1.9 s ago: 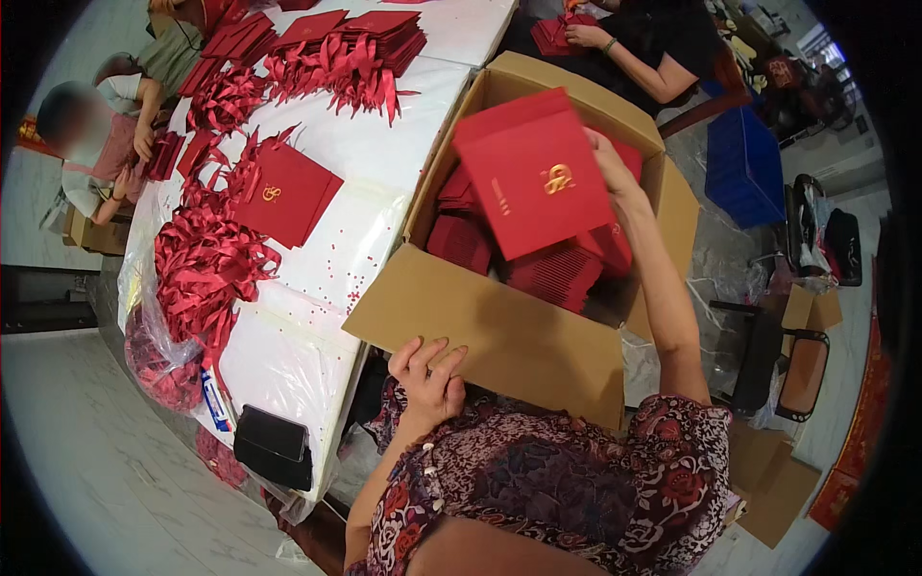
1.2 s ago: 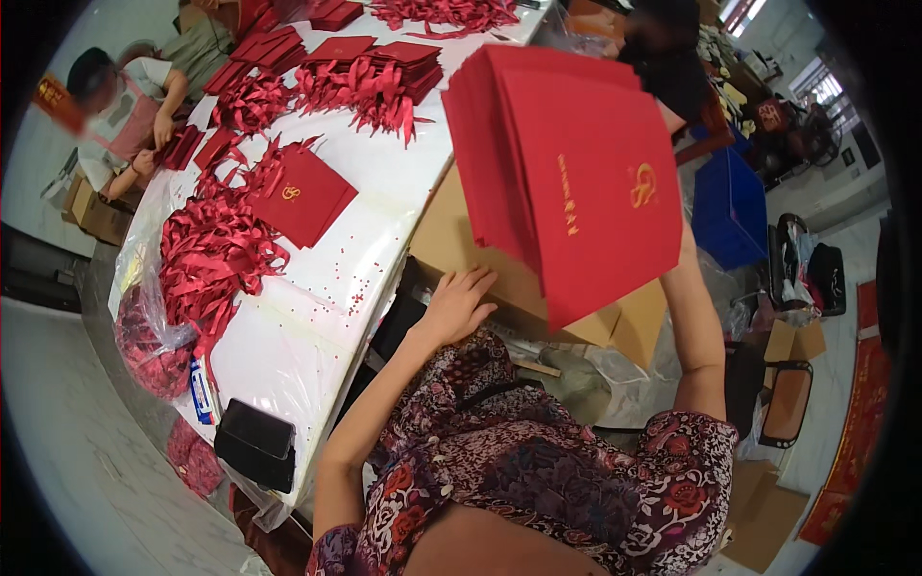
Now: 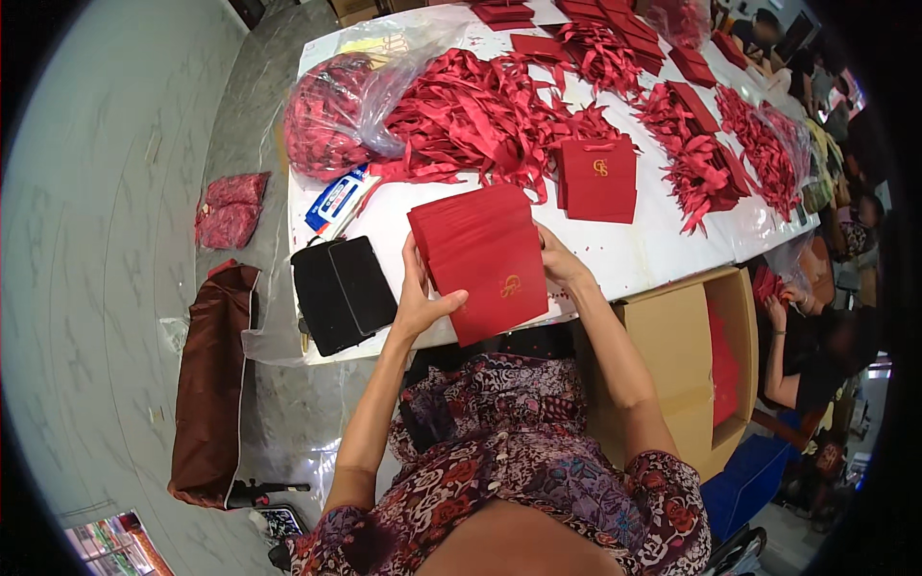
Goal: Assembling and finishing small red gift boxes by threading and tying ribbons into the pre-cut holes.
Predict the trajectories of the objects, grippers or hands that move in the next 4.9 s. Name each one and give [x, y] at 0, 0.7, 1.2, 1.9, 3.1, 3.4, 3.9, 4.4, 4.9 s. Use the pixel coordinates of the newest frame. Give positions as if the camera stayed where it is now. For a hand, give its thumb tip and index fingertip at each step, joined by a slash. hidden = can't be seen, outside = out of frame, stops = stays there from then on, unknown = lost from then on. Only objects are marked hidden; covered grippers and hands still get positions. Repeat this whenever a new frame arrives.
stack of red gift bags: [480, 262] [439, 228] [438, 217] [415, 211] [409, 199] stops
stack of red gift bags: hidden hidden hidden hidden [423, 179] [423, 177] [479, 183] [473, 281] [436, 283]
left hand: [465, 293]/[421, 226] [415, 248]/[412, 239] [415, 238]/[407, 233] [402, 217]/[401, 215] [349, 185]/[370, 193] [349, 172]/[367, 177] [458, 213]/[424, 185] [398, 312]/[349, 292] [347, 316]/[334, 298]
right hand: [513, 257]/[501, 211] [437, 188]/[433, 200] [489, 146]/[473, 169] [448, 175]/[444, 183] [452, 166]/[452, 178] [457, 165]/[453, 174] [509, 174]/[497, 172] [488, 267]/[497, 243] [449, 274]/[466, 250]

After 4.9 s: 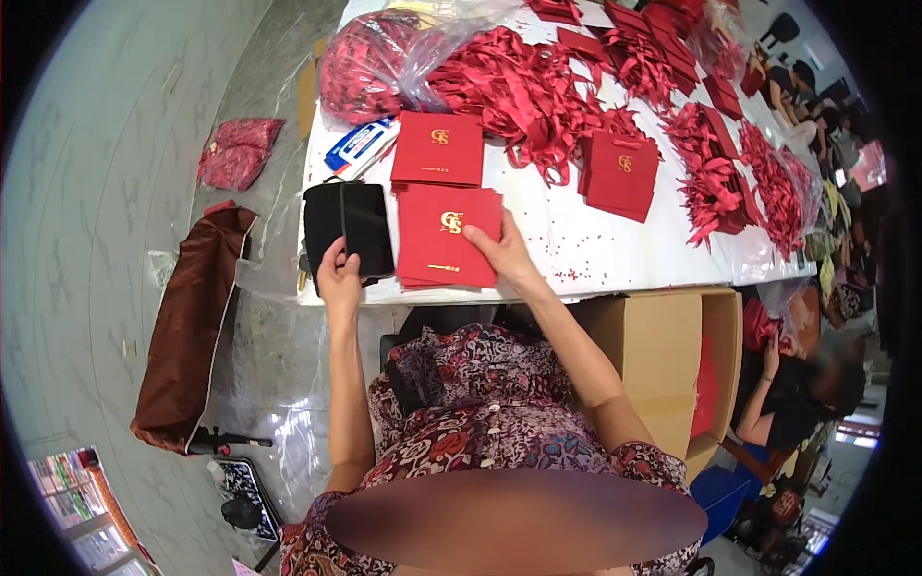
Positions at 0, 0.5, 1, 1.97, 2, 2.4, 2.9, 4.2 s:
stack of red gift bags: [448, 236] [426, 240] [417, 249] [422, 240] [424, 241] [415, 240] stops
red satin ribbon: hidden hidden hidden [546, 164] [547, 164] [513, 192] [525, 216] [545, 260]
left hand: [352, 258]/[342, 240] [351, 262]/[330, 244] [430, 305]/[426, 251] [437, 296]/[427, 243] [440, 295]/[428, 242] [502, 254]/[513, 225] [553, 263]/[556, 263] [500, 257]/[498, 251]
right hand: [463, 228]/[479, 210] [437, 237]/[447, 216] [446, 245]/[456, 235] [540, 187]/[545, 186] [540, 188]/[545, 187] [522, 242]/[525, 237] [559, 239]/[554, 244] [542, 270]/[540, 264]

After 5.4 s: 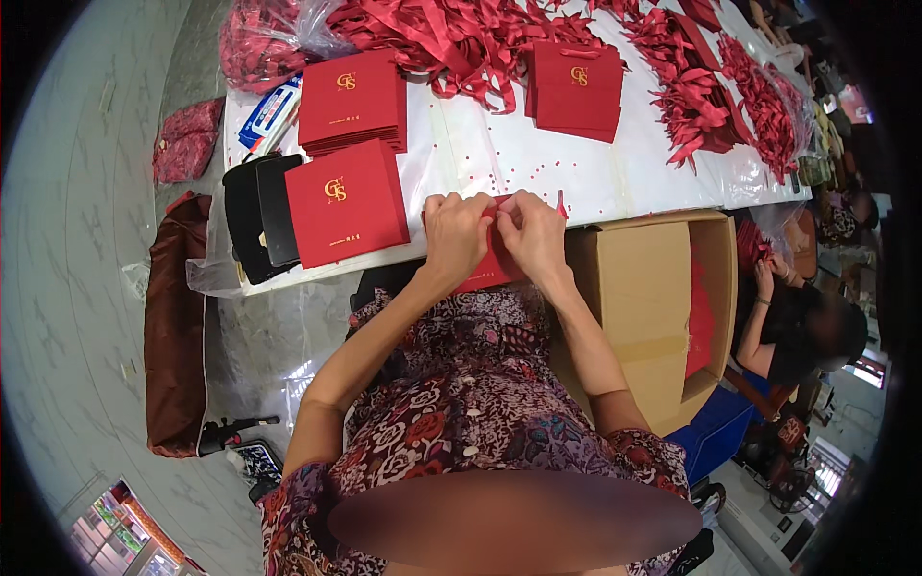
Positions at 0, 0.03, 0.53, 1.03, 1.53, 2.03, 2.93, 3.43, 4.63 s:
red gift bag with gold logo: [490, 245] [490, 245] [473, 247] [477, 244] [465, 224] [469, 213] [469, 214] [485, 210] [503, 213]
red satin ribbon: [559, 206] [559, 206] [508, 234] [506, 213] [496, 208] [498, 195] [513, 188] [531, 185] [518, 175]
left hand: [488, 220]/[488, 208] [487, 220]/[488, 207] [483, 228]/[484, 214] [504, 235]/[496, 224] [484, 189]/[468, 178] [501, 233]/[500, 226] [460, 216]/[464, 213] [481, 250]/[477, 219] [458, 193]/[457, 183]
right hand: [501, 213]/[510, 211] [501, 213]/[510, 211] [504, 214]/[511, 213] [501, 183]/[504, 192] [514, 238]/[537, 238] [497, 171]/[502, 183] [481, 215]/[485, 209] [481, 192]/[485, 186] [475, 196]/[487, 193]

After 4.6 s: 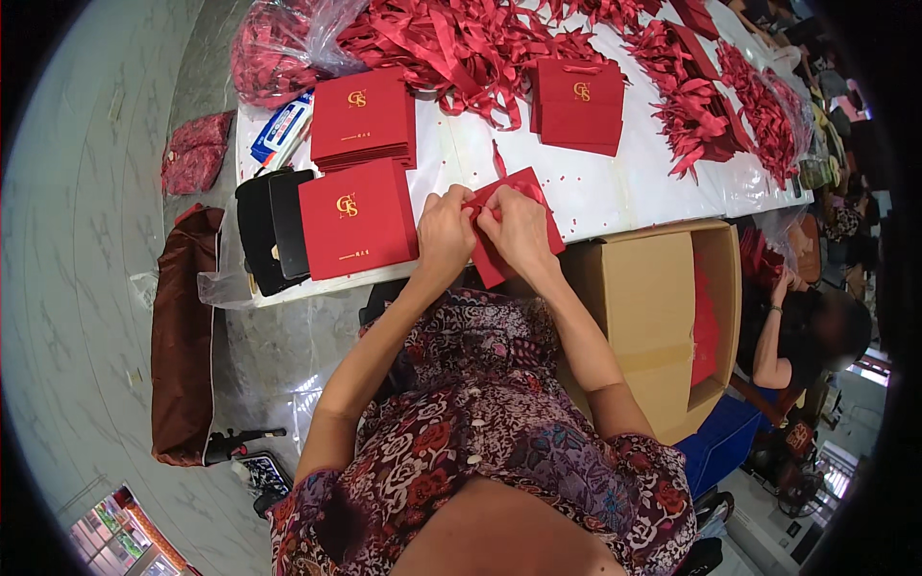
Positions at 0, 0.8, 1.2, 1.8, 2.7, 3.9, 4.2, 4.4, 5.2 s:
red gift bag with gold logo: [510, 228] [511, 231] [503, 239] [486, 243] [485, 256] [494, 224] [477, 234] stops
red satin ribbon: [524, 190] [524, 194] [508, 185] [506, 252] [497, 240] [524, 206] [511, 195] [516, 176] [470, 168]
left hand: [466, 208]/[466, 198] [468, 211]/[473, 201] [481, 213]/[473, 203] [474, 211]/[473, 207] [468, 191]/[460, 180] [479, 237]/[458, 199] [474, 252]/[470, 239] [472, 261]/[468, 249] [497, 268]/[495, 214]
right hand: [483, 211]/[495, 208] [481, 214]/[490, 210] [495, 195]/[497, 191] [468, 197]/[470, 204] [508, 176]/[513, 170] [536, 155]/[539, 158] [531, 144]/[532, 147] [528, 141]/[527, 143] [536, 148]/[540, 142]

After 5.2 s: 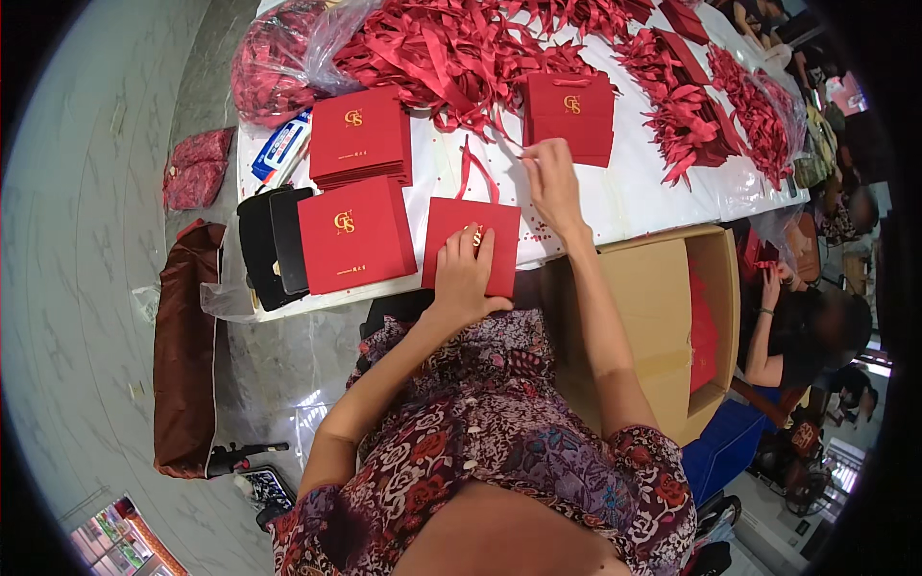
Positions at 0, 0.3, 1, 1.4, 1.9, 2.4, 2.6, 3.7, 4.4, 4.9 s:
red satin ribbon: [507, 132] [521, 168] [517, 173] [517, 173] [515, 171] [514, 174] [507, 187] [474, 225] [493, 179] [529, 225]
left hand: [493, 281]/[489, 229] [485, 234]/[482, 197] [479, 223]/[477, 208] [480, 228]/[480, 212] [480, 233]/[482, 218] [494, 237]/[493, 226] [495, 233]/[487, 223] [464, 220]/[471, 229] [484, 269]/[482, 243] [458, 238]/[446, 205]
right hand: [527, 162]/[531, 155] [570, 197]/[569, 196] [497, 221]/[503, 217] [493, 224]/[500, 218] [497, 221]/[500, 218] [493, 207]/[496, 218] [506, 184]/[511, 186] [480, 231]/[483, 224] [475, 216]/[478, 208] [472, 225]/[480, 220]

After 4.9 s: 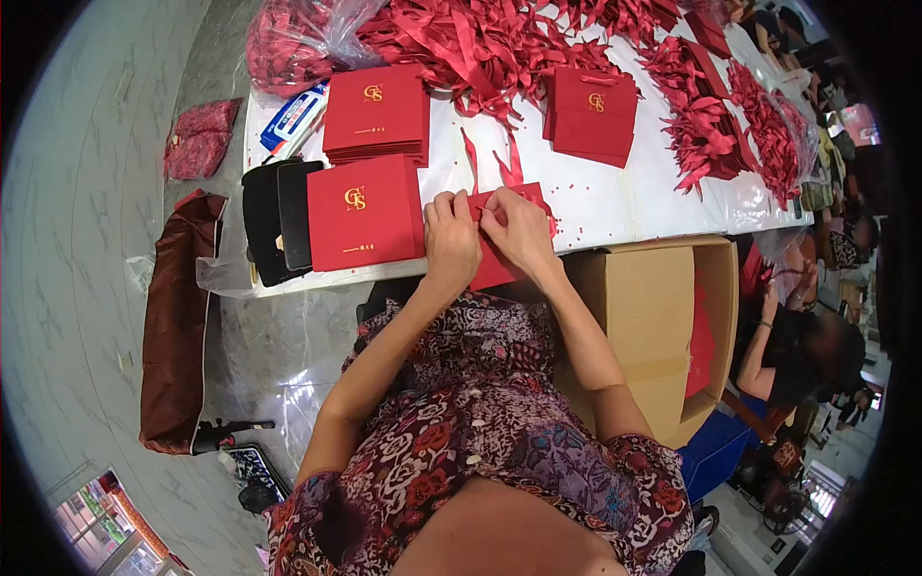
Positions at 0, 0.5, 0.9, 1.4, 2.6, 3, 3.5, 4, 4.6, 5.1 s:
red gift bag with gold logo: [500, 236] [506, 236] [517, 237] [509, 242] [500, 244] [493, 246] [491, 259] [490, 259] [495, 256] [492, 267]
red satin ribbon: [545, 219] [542, 213] [540, 207] [543, 211] [523, 247] [516, 245] [505, 244] [500, 241] [501, 246] [498, 253]
left hand: [470, 225]/[462, 191] [470, 214]/[469, 204] [467, 218]/[467, 209] [476, 217]/[476, 210] [488, 219]/[483, 216] [486, 217]/[483, 212] [484, 213]/[472, 208] [471, 188]/[459, 173] [484, 198]/[479, 190] [484, 194]/[472, 189]
right hand: [487, 213]/[495, 209] [483, 216]/[494, 215] [484, 220]/[494, 218] [486, 228]/[494, 222] [489, 190]/[490, 195] [480, 201]/[481, 209] [485, 164]/[491, 168] [500, 183]/[506, 177] [491, 182]/[488, 181] [494, 190]/[495, 189]

